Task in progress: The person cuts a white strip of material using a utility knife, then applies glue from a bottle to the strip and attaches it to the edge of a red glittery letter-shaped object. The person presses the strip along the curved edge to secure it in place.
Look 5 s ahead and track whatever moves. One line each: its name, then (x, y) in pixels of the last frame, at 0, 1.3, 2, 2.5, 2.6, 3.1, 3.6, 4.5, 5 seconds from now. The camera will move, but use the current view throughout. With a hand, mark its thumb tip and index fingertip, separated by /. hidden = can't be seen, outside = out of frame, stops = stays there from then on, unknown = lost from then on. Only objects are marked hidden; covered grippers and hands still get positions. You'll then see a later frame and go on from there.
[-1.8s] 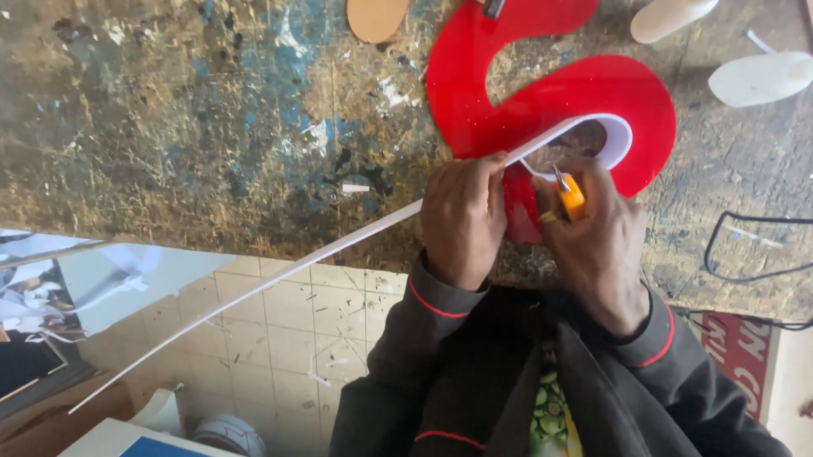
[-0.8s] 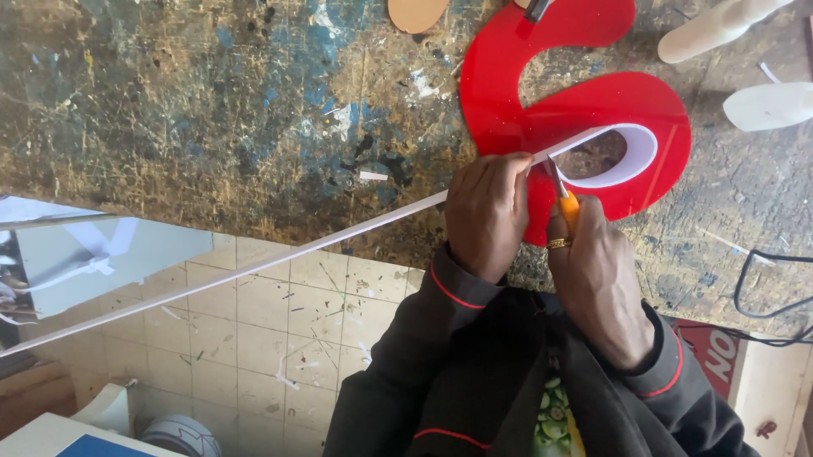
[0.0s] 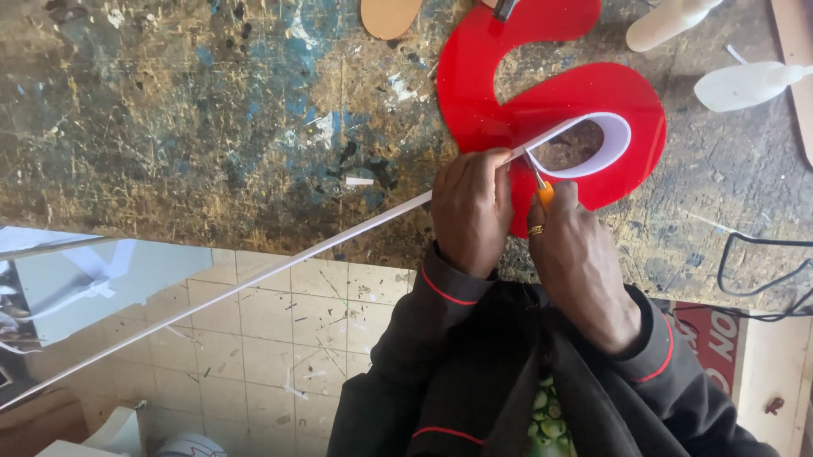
long white strip: (292, 261) (292, 261) (279, 272) (284, 266) stops
orange utility knife: (546, 196) (541, 193) (582, 224) (552, 199) (552, 198) (544, 198) (544, 193) (544, 189) (535, 194)
right hand: (540, 197)/(548, 207) (527, 196)/(550, 199) (566, 227)/(578, 238) (537, 199)/(551, 213) (539, 197)/(551, 210) (527, 192)/(540, 206) (526, 194)/(543, 205) (530, 192)/(549, 206) (525, 193)/(539, 204)

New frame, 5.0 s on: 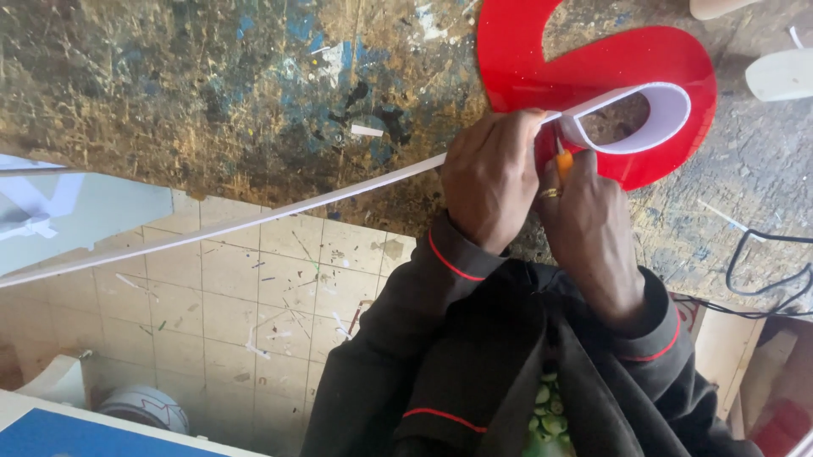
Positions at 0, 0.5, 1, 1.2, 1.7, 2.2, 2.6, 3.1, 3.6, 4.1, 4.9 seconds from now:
long white strip: (290, 209) (298, 215) (496, 223) (526, 96) hidden outside hidden outside outside stops
orange utility knife: (564, 165) (576, 201) (579, 198) (572, 198) (623, 210) (648, 194) (633, 208) (711, 170) (761, 168) (780, 174) (780, 174)
left hand: (533, 122)/(539, 114) (515, 104)/(524, 81) (469, 107)/(473, 83) (382, 80)/(367, 24) (662, 214)/(675, 134) (478, 235)/(531, 166) (418, 92)/(491, 45) (393, 124)/(422, 81) (546, 163)/(523, 171) (558, 123)/(556, 120) (451, 133)/(452, 127)
right hand: (556, 163)/(565, 177) (554, 200)/(572, 198) (568, 201)/(580, 210) (558, 207)/(571, 207) (634, 176)/(633, 192) (685, 144)/(691, 172) (662, 162)/(660, 188) (713, 197)/(747, 151) (750, 163)/(766, 151) (672, 154)/(690, 138) (500, 237)/(497, 201)

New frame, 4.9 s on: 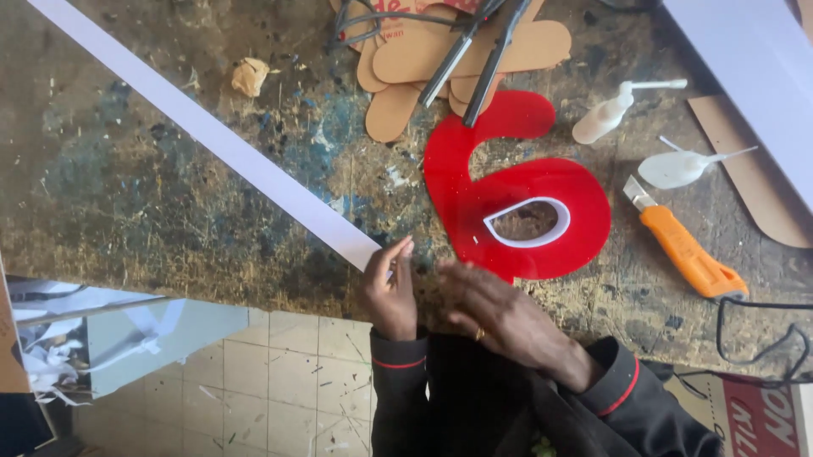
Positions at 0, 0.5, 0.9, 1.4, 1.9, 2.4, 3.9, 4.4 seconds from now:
red acrylic letter with brown paper backing: (508, 187) (508, 187) (508, 187) (508, 187) (508, 187) (508, 187) (507, 214) (510, 213)
left hand: (409, 245)/(408, 241) (433, 254)/(448, 250) (433, 254)/(436, 240) (456, 264)/(466, 271) (473, 272)/(480, 272) (460, 265)/(453, 264) (448, 235)/(375, 192) (500, 215)/(509, 166)
right hand: (444, 318)/(440, 291) (459, 274)/(465, 259) (455, 290)/(462, 285) (470, 279)/(473, 267) (480, 276)/(487, 278) (462, 303)/(472, 304) (532, 258)/(546, 272) (533, 257)/(547, 270)

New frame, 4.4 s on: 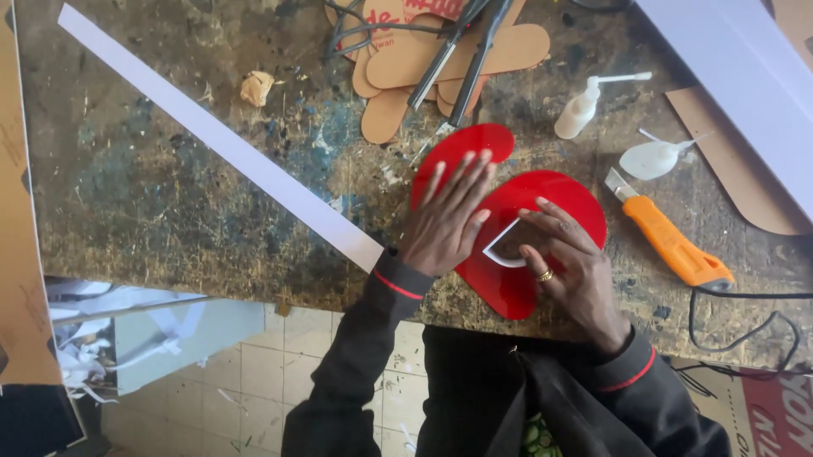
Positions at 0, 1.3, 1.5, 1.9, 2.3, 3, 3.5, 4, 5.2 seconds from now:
red acrylic letter with brown paper backing: (502, 209) (496, 212) (494, 212) (486, 216) (430, 215) (463, 227) (497, 236) (496, 253) (426, 208)
orange utility knife: (669, 236) (669, 236) (669, 236) (669, 236) (669, 236) (669, 236) (669, 236) (669, 236) (570, 319)
left hand: (488, 210)/(494, 163) (508, 313)/(472, 224) (499, 325)/(472, 224) (474, 309)/(475, 228) (370, 256)/(354, 235) (446, 244)/(421, 232) (458, 282)/(429, 252) (451, 290)/(426, 262) (405, 257)/(363, 221)
right hand: (517, 247)/(533, 260) (626, 249)/(585, 201) (540, 265)/(560, 209) (516, 279)/(534, 214) (619, 249)/(577, 207) (530, 263)/(539, 266) (528, 310)/(524, 290) (513, 322)/(505, 313) (582, 328)/(558, 300)

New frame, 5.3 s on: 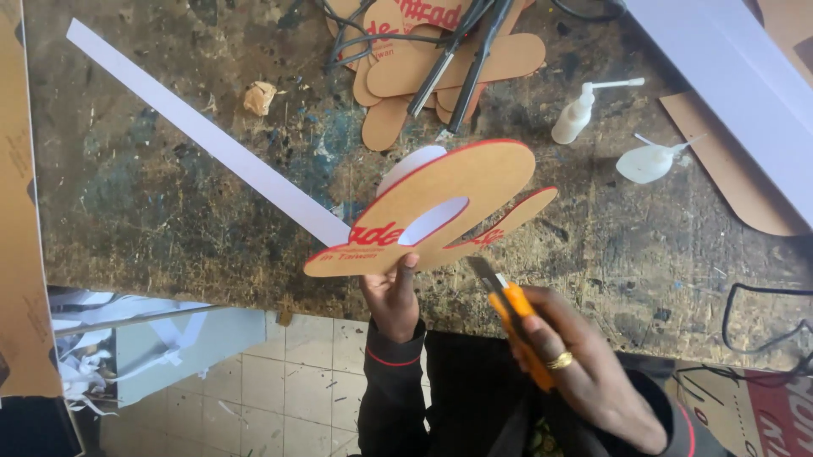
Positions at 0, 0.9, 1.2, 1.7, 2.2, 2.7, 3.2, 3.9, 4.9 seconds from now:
red acrylic letter with brown paper backing: (429, 209) (467, 249) (473, 251) (466, 254) (442, 238) (441, 238) (467, 256) (448, 235) (469, 247)
orange utility knife: (518, 320) (500, 304) (501, 302) (503, 305) (495, 316) (491, 305) (497, 299) (506, 325) (517, 317)
left hand: (411, 254)/(385, 228) (430, 267)/(412, 268) (432, 267)/(414, 269) (428, 269)/(410, 268) (417, 259)/(405, 259) (417, 257)/(403, 259) (433, 269)/(412, 270) (422, 259)/(399, 262) (442, 266)/(422, 267)
right hand: (529, 322)/(502, 302) (495, 311)/(481, 266) (498, 314)/(483, 270) (497, 313)/(477, 271) (485, 299)/(463, 304) (483, 312)/(471, 273) (494, 323)/(489, 276) (505, 313)/(478, 284) (507, 319)/(487, 290)

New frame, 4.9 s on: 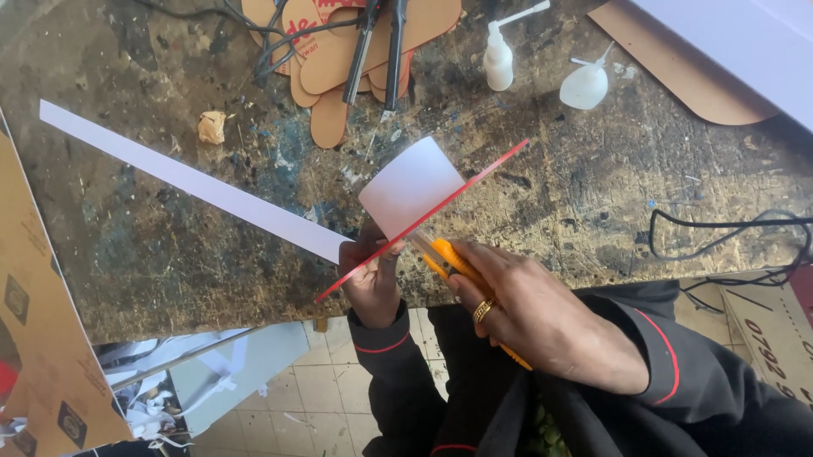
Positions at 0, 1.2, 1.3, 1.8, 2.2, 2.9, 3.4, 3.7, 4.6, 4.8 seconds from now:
red acrylic letter with brown paper backing: (422, 218) (404, 211) (407, 216) (411, 216) (407, 210) (401, 213) (409, 217) (413, 216) (400, 212) (402, 214)
orange utility knife: (464, 277) (452, 278) (453, 278) (448, 271) (450, 290) (445, 265) (438, 265) (436, 262) (435, 261) (431, 258)
left hand: (400, 243)/(381, 249) (393, 239)/(367, 240) (390, 244)/(366, 246) (393, 245)/(375, 250) (386, 240)/(376, 240) (387, 237)/(364, 243) (390, 242)/(375, 247) (395, 244)/(382, 245) (387, 240)/(378, 236) (389, 240)/(376, 243)
right hand: (451, 281)/(434, 257) (445, 280)/(433, 246) (447, 279)/(437, 246) (444, 281)/(438, 263) (436, 271)/(435, 290) (438, 264)/(429, 231) (440, 294)/(428, 232) (445, 292)/(437, 240) (442, 289)/(428, 231) (438, 289)/(426, 232)

